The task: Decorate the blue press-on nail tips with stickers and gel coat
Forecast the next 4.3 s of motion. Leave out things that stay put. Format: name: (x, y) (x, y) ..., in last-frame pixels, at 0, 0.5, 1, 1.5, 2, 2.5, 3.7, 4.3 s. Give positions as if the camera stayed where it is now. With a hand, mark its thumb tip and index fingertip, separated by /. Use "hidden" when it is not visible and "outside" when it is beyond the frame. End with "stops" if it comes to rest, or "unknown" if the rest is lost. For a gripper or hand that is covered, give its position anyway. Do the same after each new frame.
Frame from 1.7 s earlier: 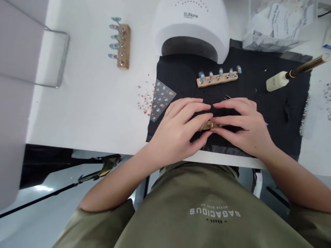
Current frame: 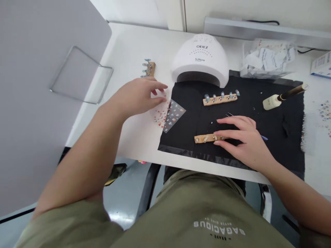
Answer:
small clear nail tip: hidden hidden hidden (188, 130) hidden hidden hidden (194, 140)
left hand: (163, 99)/(167, 90) (166, 96)/(166, 95) (167, 96)/(165, 91) (184, 129)/(183, 130) (192, 141)/(189, 147) (193, 138)/(191, 146) (198, 144)/(194, 141) (192, 141)/(194, 139)

